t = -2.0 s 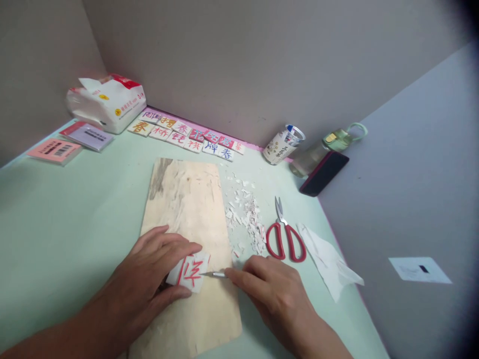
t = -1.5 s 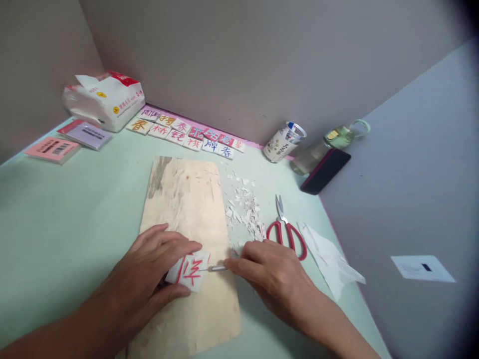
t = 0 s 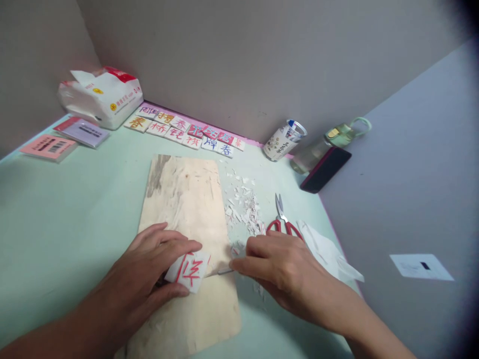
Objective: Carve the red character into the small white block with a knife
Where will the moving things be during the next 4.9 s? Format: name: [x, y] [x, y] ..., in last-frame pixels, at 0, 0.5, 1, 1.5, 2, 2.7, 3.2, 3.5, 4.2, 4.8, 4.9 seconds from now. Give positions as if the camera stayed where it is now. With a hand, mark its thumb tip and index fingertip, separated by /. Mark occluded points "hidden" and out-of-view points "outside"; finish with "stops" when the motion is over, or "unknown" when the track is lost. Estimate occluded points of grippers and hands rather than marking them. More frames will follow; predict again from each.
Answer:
silver craft knife: [228, 270] [224, 266] [221, 268] [224, 271] [241, 285] [243, 273] [236, 289] [231, 287] [224, 284] stops
right hand: [248, 263]/[238, 276] [247, 256]/[235, 272] [244, 261]/[231, 272] [244, 264]/[231, 275] [245, 293]/[226, 280] [243, 280]/[225, 272] [239, 292]/[219, 279] [239, 296]/[217, 282] [241, 298]/[217, 283] stops

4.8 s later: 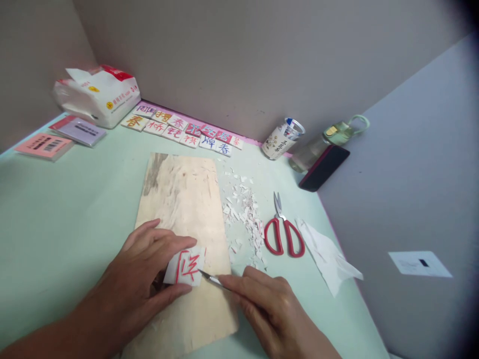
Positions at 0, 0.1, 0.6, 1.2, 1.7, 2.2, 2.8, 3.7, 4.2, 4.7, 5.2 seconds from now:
small white block with red character: [184, 266] [184, 266] [185, 266] [185, 268] [184, 268] [183, 269] [182, 270] [179, 262] [179, 270] [142, 238] [95, 220]
silver craft knife: [222, 284] [222, 284] [216, 288] [218, 288] [217, 276] [215, 270] [215, 277] [248, 253] [265, 257] [257, 245] [235, 227]
left hand: [190, 278]/[193, 245] [190, 278]/[193, 245] [190, 277]/[193, 246] [190, 278]/[192, 249] [189, 279]/[191, 248] [189, 279]/[191, 249] [189, 278]/[191, 248] [184, 273]/[188, 241] [164, 260]/[205, 244] [146, 247]/[153, 205] [93, 227]/[93, 183]
right hand: [239, 296]/[215, 284] [239, 296]/[215, 284] [233, 313]/[212, 287] [230, 303]/[215, 283] [238, 303]/[221, 278] [237, 293]/[220, 273] [232, 301]/[215, 279] [253, 262]/[245, 248] [263, 267]/[254, 253] [237, 229]/[224, 222] [206, 212]/[193, 206]

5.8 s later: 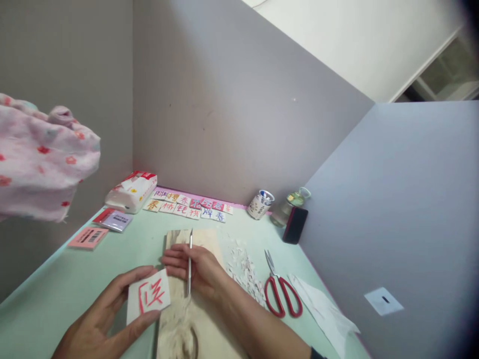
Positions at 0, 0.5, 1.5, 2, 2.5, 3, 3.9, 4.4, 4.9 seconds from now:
small white block with red character: [149, 296] [169, 306] [188, 298] [195, 294] [199, 291] stops
silver craft knife: [189, 265] [253, 279] [231, 310] [220, 303] [219, 300] [219, 299] [218, 293] [219, 293] [218, 289]
left hand: [150, 302]/[143, 272] [169, 313]/[166, 282] unknown
right hand: [184, 241]/[177, 244] [250, 258]/[239, 264] [235, 313]/[222, 306] [229, 309]/[216, 304] [229, 313]/[218, 306] [230, 310]/[218, 306] [229, 304]/[219, 301] stops

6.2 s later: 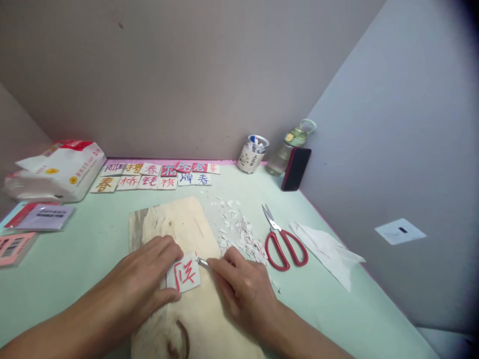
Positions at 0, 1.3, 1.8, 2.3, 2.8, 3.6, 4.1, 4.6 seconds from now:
small white block with red character: [183, 273] [186, 270] [185, 271] [188, 277] [189, 283] [192, 281] [194, 290] [195, 290]
silver craft knife: [206, 263] [205, 257] [205, 256] [211, 244] [224, 269] [229, 264] [223, 279] [220, 276]
left hand: [169, 284]/[179, 267] [170, 280]/[185, 261] [169, 280]/[185, 260] [170, 281]/[191, 262] [173, 287]/[201, 265] [182, 287]/[200, 271] [181, 294]/[209, 275] [181, 287]/[209, 274]
right hand: [218, 270]/[206, 267] [221, 268]/[207, 264] [219, 266]/[208, 261] [213, 247]/[206, 248] [230, 273]/[218, 271] [236, 268]/[223, 266] [232, 272]/[223, 275] [233, 268]/[227, 278]

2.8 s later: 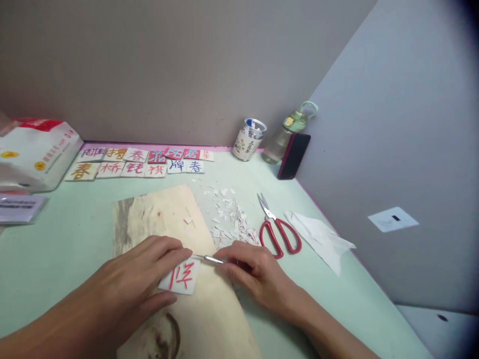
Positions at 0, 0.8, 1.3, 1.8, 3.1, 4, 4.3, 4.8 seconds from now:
small white block with red character: [180, 275] [184, 273] [186, 282] stops
silver craft knife: [217, 260] [222, 256] [216, 271] [213, 268] [212, 278] [209, 276] [208, 272] [206, 280]
left hand: [163, 280]/[193, 257] [173, 279]/[192, 263] [172, 286]/[201, 267] stops
right hand: [223, 265]/[211, 263] [229, 260]/[216, 258] [225, 264]/[216, 266] [226, 259]/[220, 269] [223, 285]/[224, 290] [219, 276]/[224, 284] [220, 263]/[224, 277] [217, 294]/[220, 307]

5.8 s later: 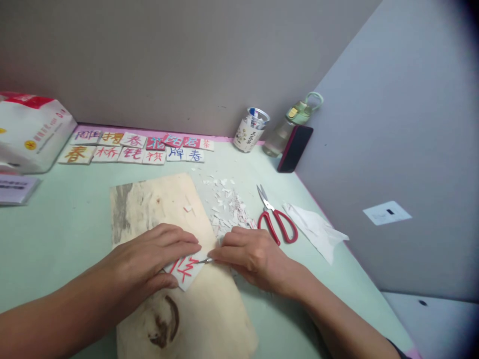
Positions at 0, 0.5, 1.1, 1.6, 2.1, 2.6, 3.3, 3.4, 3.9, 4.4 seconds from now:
silver craft knife: [208, 260] [207, 260] [206, 257] [210, 261] [207, 260] [206, 260] [210, 266] [208, 267] [202, 268] [206, 267]
right hand: [219, 257]/[212, 260] [216, 260]/[219, 265] [211, 258]/[206, 258] [222, 270]/[219, 271] [221, 257]/[214, 260] [217, 258]/[223, 269] [233, 285]/[215, 272] [231, 285]/[214, 275] [221, 284]/[208, 277] [226, 285]/[211, 275]

